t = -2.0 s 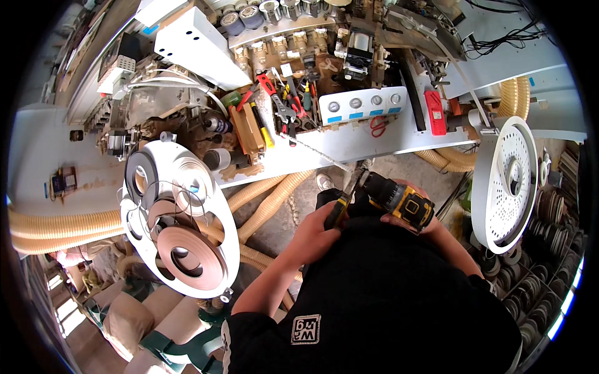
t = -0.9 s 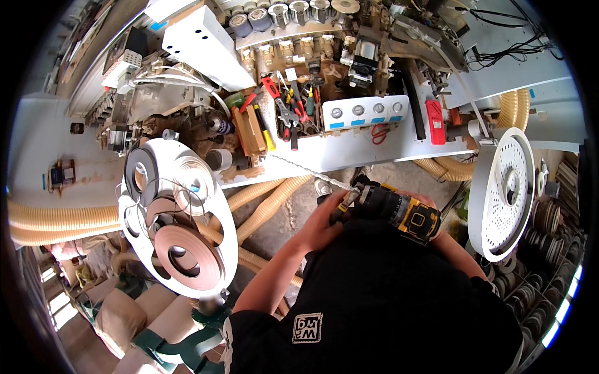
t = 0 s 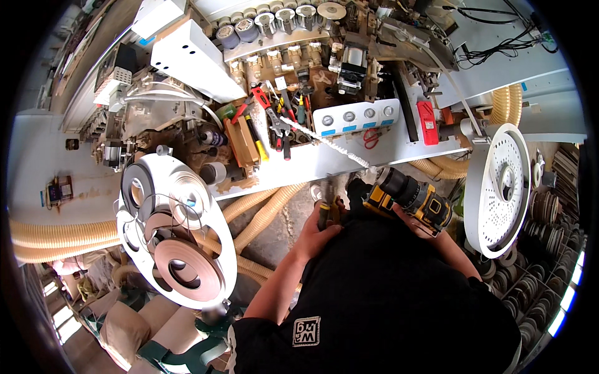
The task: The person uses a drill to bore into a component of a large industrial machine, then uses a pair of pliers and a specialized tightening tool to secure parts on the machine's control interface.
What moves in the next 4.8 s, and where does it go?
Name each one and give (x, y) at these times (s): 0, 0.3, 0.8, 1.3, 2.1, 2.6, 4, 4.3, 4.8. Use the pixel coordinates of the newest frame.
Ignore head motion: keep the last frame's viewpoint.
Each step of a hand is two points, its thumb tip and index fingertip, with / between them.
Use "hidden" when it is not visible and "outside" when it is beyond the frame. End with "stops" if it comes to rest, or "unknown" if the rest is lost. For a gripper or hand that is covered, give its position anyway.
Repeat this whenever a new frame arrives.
yellow and black cordless drill with long bit: (412, 195) (404, 202) (401, 206) (402, 200) (391, 204) (396, 203) (410, 187) (420, 169) (397, 176)
yellow and black pliers: (328, 209) (342, 203) (346, 204) (344, 203) (343, 201) (343, 200) (349, 203) (310, 199) (302, 155)
left hand: (338, 230)/(337, 200) (342, 231)/(343, 195) (343, 229)/(346, 195) (337, 224)/(342, 198) (340, 226)/(345, 200) (345, 221)/(348, 192) (342, 228)/(349, 203) (317, 202)/(314, 201) (330, 170)/(318, 157)
right hand: (397, 218)/(388, 198) (391, 222)/(394, 191) (388, 220)/(392, 191) (390, 221)/(392, 188) (386, 222)/(388, 190) (386, 223)/(386, 189) (403, 197)/(393, 182) (403, 195)/(410, 167) (388, 218)/(402, 169)

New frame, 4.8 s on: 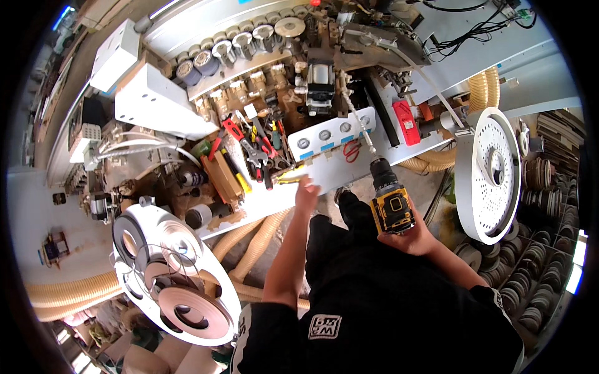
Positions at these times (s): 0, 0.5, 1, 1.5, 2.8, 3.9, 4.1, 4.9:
yellow and black cordless drill with long bit: (389, 196) (331, 187) (336, 212) (338, 238) (356, 252) (362, 250) (360, 251) (353, 244)
left hand: (320, 190)/(307, 177) (345, 203)/(343, 189) (359, 228)/(353, 208) (368, 241)/(359, 226) (373, 257)/(363, 227) (366, 242)/(364, 217) (366, 232)/(363, 213) (360, 240)/(352, 217)
right hand: (384, 240)/(394, 189) (399, 199)/(382, 169) (395, 130)/(373, 134) (393, 151)/(375, 158) (413, 154)/(395, 180) (400, 168)/(375, 202) (401, 166)/(382, 198) (386, 192)/(362, 198)

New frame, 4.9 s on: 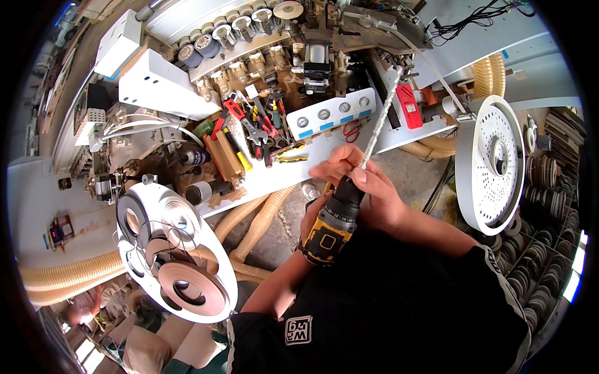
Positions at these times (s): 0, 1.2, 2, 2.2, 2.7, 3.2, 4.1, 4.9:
yellow and black cordless drill with long bit: (335, 222) (330, 194) (398, 183) (421, 194) (414, 173) (401, 185) (392, 203) (387, 210)
yellow and black pliers: (290, 154) (290, 154) (290, 154) (290, 154) (299, 187) (305, 199) (329, 203) (329, 206)
left hand: (347, 218)/(339, 196) (350, 218)/(321, 182) (294, 162)/(291, 168) (297, 161)/(291, 167) (303, 203)/(303, 199) (320, 222)/(316, 213) (330, 232)/(334, 218) (328, 233)/(330, 226)
right hand: (357, 167)/(337, 174) (348, 234)/(334, 176) (386, 203)/(384, 186) (405, 209)/(400, 196) (397, 191)/(395, 176) (383, 203)/(381, 194) (384, 219)/(381, 192) (388, 229)/(381, 196)

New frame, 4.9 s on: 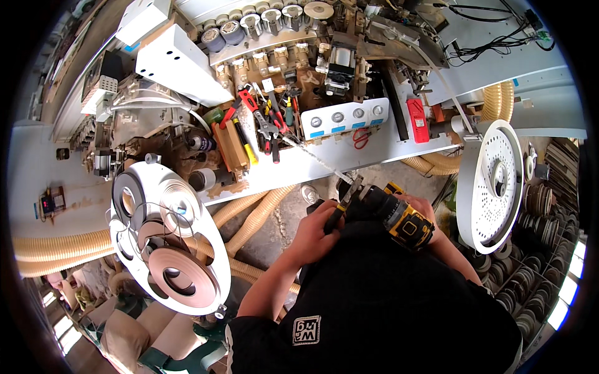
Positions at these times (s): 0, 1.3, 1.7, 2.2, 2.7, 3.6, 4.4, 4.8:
yellow and black cordless drill with long bit: (395, 215) (405, 197) (408, 204) (406, 214) (407, 219) (411, 219) (408, 210) (404, 204)
yellow and black pliers: (343, 204) (343, 191) (347, 197) (349, 205) (349, 209) (347, 217) (334, 217) (321, 222)
left hand: (336, 232)/(339, 225) (351, 216)/(350, 213) (344, 218)/(351, 207) (342, 223)/(348, 215) (352, 227)/(349, 227) (352, 239)/(347, 238) (346, 241)/(339, 238) (339, 242)/(332, 239)
right hand: (394, 234)/(390, 201) (389, 217)/(386, 197) (390, 217)/(392, 198) (391, 222)/(393, 200) (395, 226)/(394, 200) (403, 232)/(397, 203) (399, 223)/(392, 195) (394, 215)/(386, 193)

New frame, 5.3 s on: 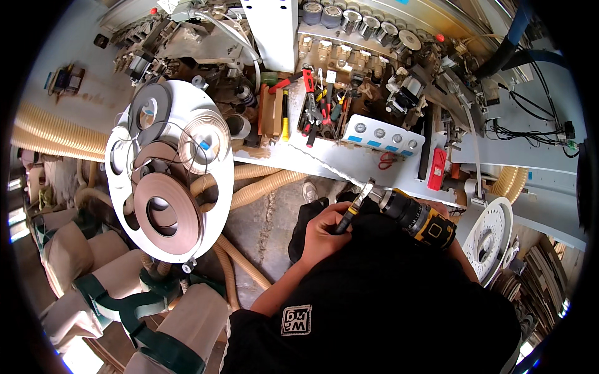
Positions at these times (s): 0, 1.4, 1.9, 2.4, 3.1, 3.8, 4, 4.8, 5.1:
yellow and black cordless drill with long bit: (417, 218) (420, 233) (430, 244) (418, 220) (337, 197) (322, 208) (319, 185) (312, 199) (332, 215)
yellow and black pliers: (354, 209) (322, 189) (321, 181) (295, 157) (313, 148) stops
left hand: (349, 237)/(347, 231) (330, 220)/(329, 203) (317, 207)/(322, 187) (314, 161)/(307, 161) (350, 208)/(346, 197) (334, 228)/(344, 206) (322, 209)/(342, 196) (331, 211)/(327, 195) (339, 224)/(336, 206)
right hand: (410, 225)/(406, 203) (411, 240)/(411, 218) (418, 256)/(422, 242) (409, 243)/(420, 219) (373, 197)/(373, 176) (391, 181)/(382, 170) (388, 166)/(386, 156) (374, 202)/(383, 202) (379, 184)/(375, 182)

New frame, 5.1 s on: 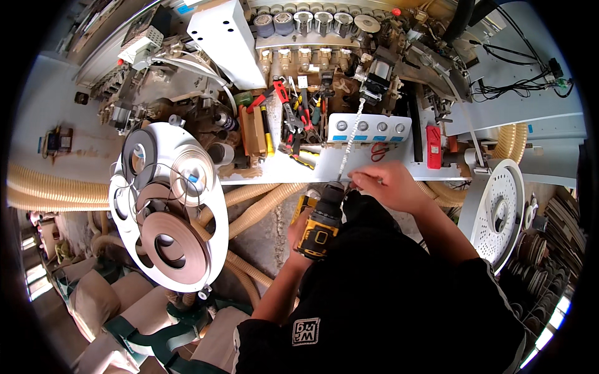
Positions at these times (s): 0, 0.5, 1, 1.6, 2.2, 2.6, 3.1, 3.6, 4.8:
yellow and black cordless drill with long bit: (321, 223) (333, 230) (333, 231) (352, 181) (342, 165) (345, 165) (344, 164) (345, 167) (344, 162)
hammer with yellow and black handle: (267, 129) (267, 129) (267, 129) (267, 129) (267, 129) (270, 128) (317, 163) (350, 177) (344, 165)
left hand: (330, 229)/(323, 212) (328, 232)/(322, 212) (334, 236)/(325, 213) (348, 201)/(340, 176) (282, 161)/(276, 153) (278, 152)/(267, 147) (313, 203)/(300, 188) (348, 222)/(336, 209) (343, 202)/(332, 188)
right hand: (358, 182)/(355, 180) (356, 180)/(359, 181) (354, 181)/(354, 183) (349, 198)/(348, 171) (342, 179)/(350, 165) stops

